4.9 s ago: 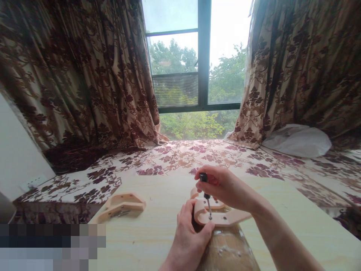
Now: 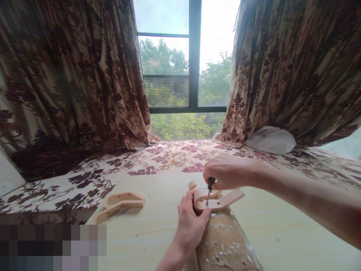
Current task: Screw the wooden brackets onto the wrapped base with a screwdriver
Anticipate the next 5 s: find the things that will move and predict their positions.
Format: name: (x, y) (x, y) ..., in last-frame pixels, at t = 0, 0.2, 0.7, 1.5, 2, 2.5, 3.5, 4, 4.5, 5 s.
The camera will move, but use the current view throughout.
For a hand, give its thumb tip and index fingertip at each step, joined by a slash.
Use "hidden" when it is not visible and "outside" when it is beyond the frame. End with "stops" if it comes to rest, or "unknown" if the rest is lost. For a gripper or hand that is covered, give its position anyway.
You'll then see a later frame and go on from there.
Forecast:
right hand: (216, 186)/(212, 187) (216, 188)/(216, 190) (216, 190)/(215, 191) (214, 188)/(210, 189) (215, 187)/(210, 187) (212, 191)/(209, 185) (202, 177)/(201, 174) (204, 179)/(209, 180) (205, 176)/(211, 180) (207, 180)/(211, 184)

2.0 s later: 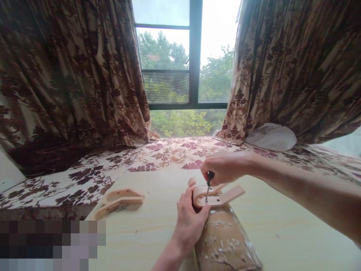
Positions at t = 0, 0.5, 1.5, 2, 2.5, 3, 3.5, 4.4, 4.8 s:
right hand: (215, 184)/(210, 184) (212, 188)/(209, 183) (202, 174)/(200, 171) (203, 176)/(209, 177) (204, 173)/(211, 178) (206, 178)/(210, 181) (204, 179)/(208, 182) (207, 176)/(207, 175) (207, 174)/(213, 176)

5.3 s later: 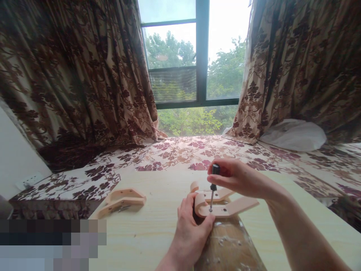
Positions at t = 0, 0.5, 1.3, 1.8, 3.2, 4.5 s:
black-handled screwdriver: (214, 184) (214, 185) (213, 184) (213, 184) (213, 183) (216, 192)
right hand: (208, 178)/(213, 181) (209, 179)/(212, 182) (207, 176)/(217, 181) (206, 174)/(214, 179) (206, 171)/(216, 177) (221, 192)/(217, 191)

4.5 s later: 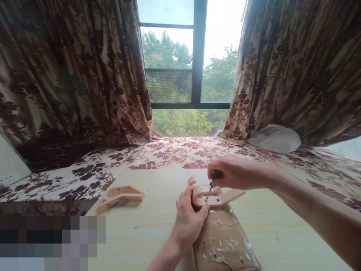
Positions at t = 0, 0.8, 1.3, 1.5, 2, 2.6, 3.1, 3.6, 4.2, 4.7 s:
right hand: (216, 182)/(214, 182) (211, 185)/(214, 182) (216, 190)/(218, 187) (219, 188)/(211, 189) (217, 191)/(208, 190) (213, 189)/(214, 190) (217, 184)/(208, 189) (217, 186)/(208, 189) (217, 187)/(208, 185) (220, 189)/(208, 184)

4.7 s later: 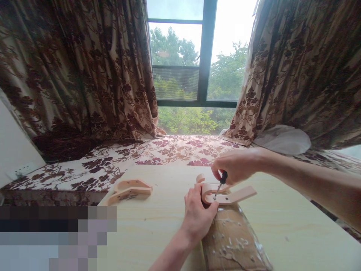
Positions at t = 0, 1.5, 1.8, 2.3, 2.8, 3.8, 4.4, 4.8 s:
right hand: (230, 185)/(218, 181) (228, 188)/(217, 181) (225, 185)/(220, 183) (219, 185)/(217, 183) (221, 186)/(218, 182) (225, 180)/(218, 180) (227, 183)/(220, 182) (229, 187)/(218, 184)

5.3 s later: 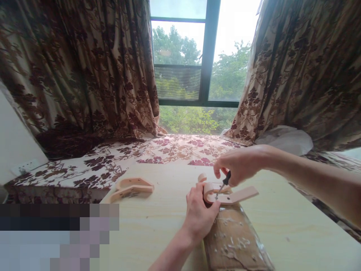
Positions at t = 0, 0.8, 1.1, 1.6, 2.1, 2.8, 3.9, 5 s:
black-handled screwdriver: (226, 181) (218, 178) (220, 176) (222, 174) (222, 175) (221, 174) (224, 176) (222, 175)
small metal screw: (217, 197) (219, 199) (221, 193) stops
right hand: (232, 186)/(218, 179) (216, 174)/(209, 168) (217, 171)/(215, 171) (221, 168)/(216, 163) (219, 169)/(223, 171) (218, 169)/(226, 171) (222, 170)/(223, 173) (218, 169)/(226, 172)

